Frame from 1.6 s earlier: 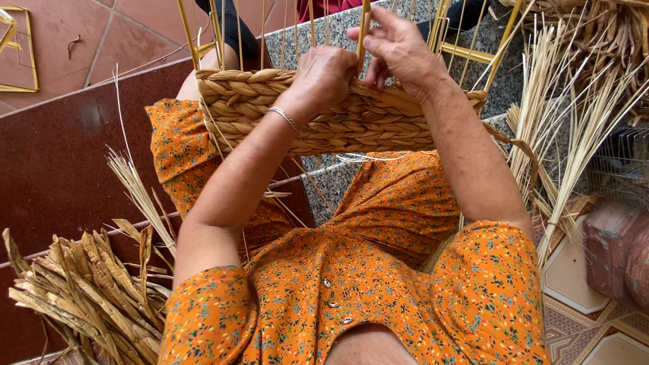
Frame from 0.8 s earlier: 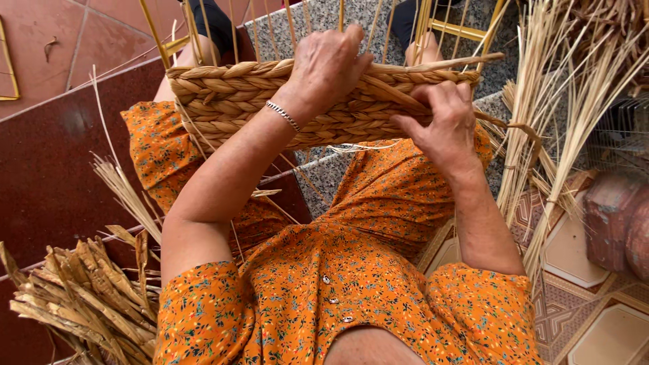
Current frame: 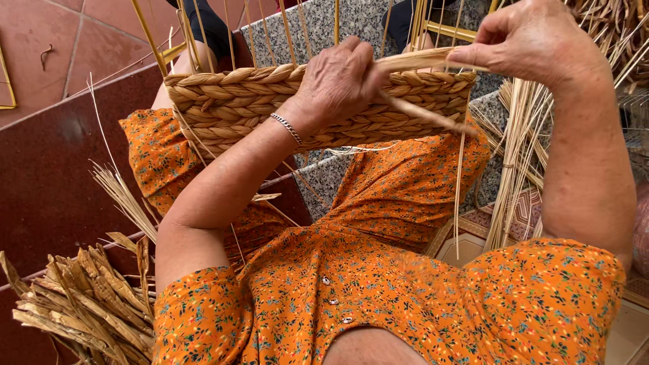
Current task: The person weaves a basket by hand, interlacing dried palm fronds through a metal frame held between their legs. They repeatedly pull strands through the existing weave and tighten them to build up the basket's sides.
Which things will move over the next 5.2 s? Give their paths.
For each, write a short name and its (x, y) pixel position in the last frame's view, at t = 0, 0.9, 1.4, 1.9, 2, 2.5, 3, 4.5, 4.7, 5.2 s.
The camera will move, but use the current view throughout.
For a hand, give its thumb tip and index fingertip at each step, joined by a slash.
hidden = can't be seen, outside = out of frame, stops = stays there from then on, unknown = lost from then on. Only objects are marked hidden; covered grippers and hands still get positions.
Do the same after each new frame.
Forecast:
long dried palm frond strand: hidden hidden hidden hidden hidden hidden (145, 252) hidden (538, 117) (531, 82)
left hand: (385, 73)/(362, 71) (362, 40)/outside (369, 42)/(361, 33) (377, 55)/(375, 51) (368, 47)/(367, 47) (177, 83)/(182, 76) (154, 264)/(149, 266) (368, 44)/(366, 27) (368, 56)/(364, 52) (371, 78)/(361, 74)
right hand: (453, 55)/(477, 53) (388, 74)/(399, 66) (388, 47)/(390, 47) (402, 50)/(430, 49) (401, 53)/(429, 55) (479, 78)/(484, 84) (458, 92)/(460, 96) (558, 42)/(573, 34) (433, 60)/(442, 56) (378, 66)/(394, 66)

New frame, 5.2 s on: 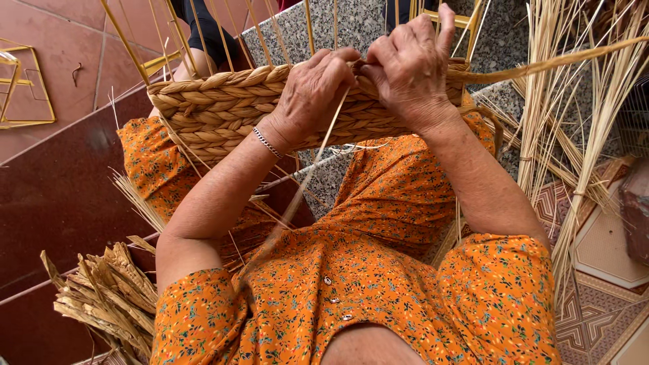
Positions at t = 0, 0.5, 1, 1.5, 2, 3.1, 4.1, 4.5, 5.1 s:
woven basket on yellow metal frame: (307, 103) (305, 99) (303, 102) (303, 105) (299, 103) (296, 102) (300, 108) (291, 105) (294, 78)
long dried palm frond strand: (527, 69) (539, 89) (554, 77) (518, 104) (550, 89) (551, 85) (502, 138) (506, 176) (519, 79)
left hand: (355, 77)/(343, 75) (348, 39)/(355, 1) (368, 72)/(384, 54) (393, 72)/(375, 70) (393, 61)/(373, 61) (375, 40)/(377, 42) (398, 64)/(396, 53) (384, 52)/(375, 56) (386, 4)/outside
right hand: (364, 64)/(380, 62) (394, 85)/(409, 77) (423, 37)/(439, 41) (437, 51)/(463, 40) (401, 61)/(425, 59) (418, 97)/(433, 75) (433, 50)/(437, 45) (415, 59)/(438, 57) (542, 118)/(545, 125)

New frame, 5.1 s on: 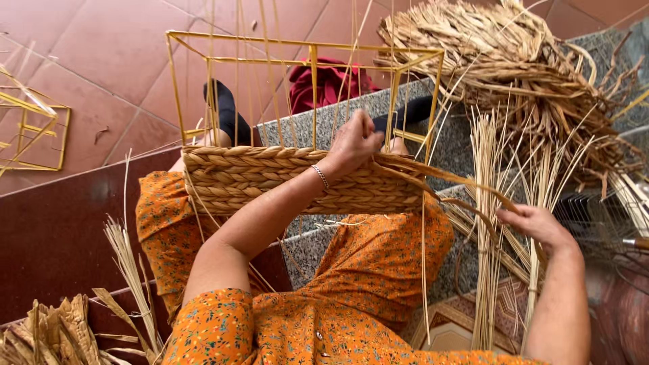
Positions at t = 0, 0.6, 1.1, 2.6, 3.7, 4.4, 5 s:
woven basket on yellow metal frame: (306, 172) (300, 185) (300, 181) (304, 184) (299, 183) (309, 185) (305, 183)
long dried palm frond strand: (472, 185) (486, 237) (432, 180) (468, 217) (512, 249) (441, 145) (512, 184)
left hand: (376, 131)/(369, 127) (369, 165)/(357, 122) (368, 149)/(370, 157) (380, 142)/(379, 143) (375, 147)/(375, 146) (396, 166)/(396, 161) (398, 163)/(393, 160)
right hand: (497, 216)/(502, 223) (395, 200)/(403, 188) (433, 183)/(435, 182) (416, 175)/(426, 180) (422, 193)/(424, 191) (451, 151)/(455, 139) (430, 175)/(434, 169)

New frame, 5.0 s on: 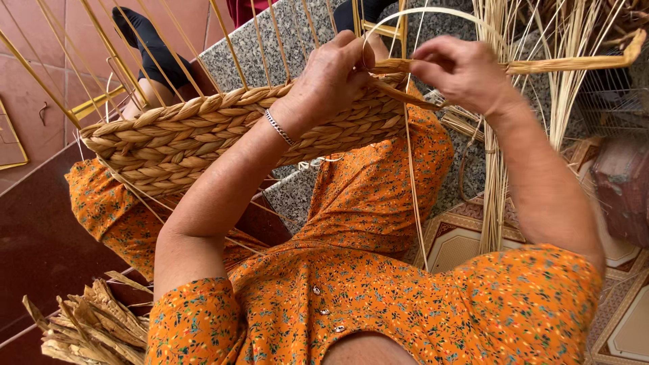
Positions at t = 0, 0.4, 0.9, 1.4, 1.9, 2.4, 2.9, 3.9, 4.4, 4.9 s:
woven basket on yellow metal frame: (248, 126) (245, 127) (242, 127) (243, 129) (243, 125) (244, 124) (245, 121) (238, 130) (233, 123) (233, 127)
long dried palm frond strand: (532, 67) (524, 66) (509, 48) (453, 73) (486, 26) (465, 95) (524, 76) (385, 12) outside outside
left hand: (366, 68)/(359, 66) (353, 45)/(352, 46) (368, 56)/(368, 44) (396, 81)/(372, 76) (373, 72)/(366, 67) (349, 12)/(360, 16) (386, 68)/(385, 53) (377, 56)/(364, 30) (396, 71)/(381, 72) (394, 85)/(389, 80)
right hand: (414, 75)/(420, 63) (392, 79)/(406, 75) (407, 96)/(422, 92) (430, 44)/(445, 35) (394, 68)/(414, 63) (481, 81)/(478, 84) (433, 97)/(430, 89) (411, 24)/(412, 41) (395, 52)/(396, 44) (409, 51)/(417, 46)

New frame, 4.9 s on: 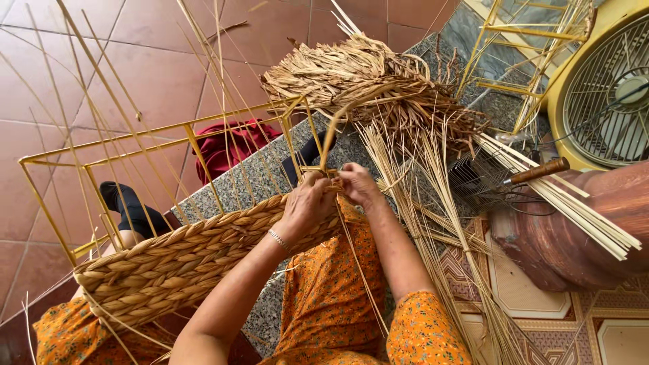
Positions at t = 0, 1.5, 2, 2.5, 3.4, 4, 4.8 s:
woven basket on yellow metal frame: (208, 243) (243, 230) (233, 234) (232, 230) (239, 223) (248, 217) (239, 222)
long dried palm frond strand: (340, 112) hidden (374, 144) (343, 138) (254, 154) (183, 224) (201, 252)
left hand: (330, 192)/(327, 189) (321, 221)/(323, 216) (347, 168)/(354, 165) (342, 159)/(335, 165) (273, 147)/(286, 143) (172, 221)/(175, 216) (165, 261)/(174, 250)

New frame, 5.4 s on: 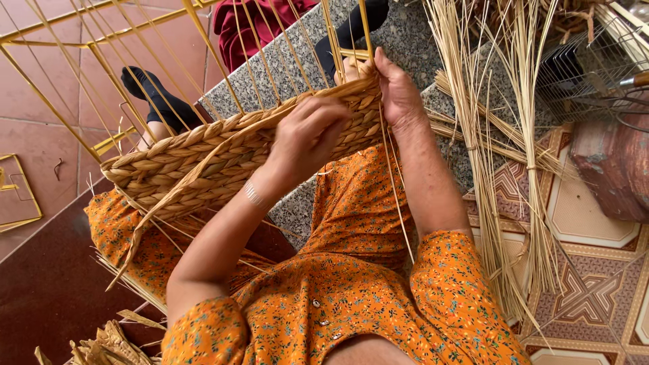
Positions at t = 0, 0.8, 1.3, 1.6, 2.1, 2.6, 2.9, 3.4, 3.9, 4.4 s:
woven basket on yellow metal frame: (248, 137) (232, 149) (234, 146) (237, 152) (247, 154) (250, 157) (247, 158) (243, 152) (242, 148) (233, 134)
left hand: (339, 123)/(341, 115) (371, 102)/(388, 83) (302, 113)/(287, 120) (217, 153)/(206, 145) (101, 173)/(129, 168) (110, 171)/(137, 173) (111, 170)/(117, 168) (88, 197)/(89, 191) (67, 211)/(66, 205) (263, 133)/(257, 129)
right hand: (381, 50)/(372, 65) (357, 73)/(358, 77) (370, 73)/(376, 74) (368, 80)/(379, 78) (369, 88)/(379, 90) (370, 98)/(379, 98) (371, 94)/(379, 92) (372, 92)/(377, 90) (371, 88)/(373, 86) (378, 76)/(380, 75)

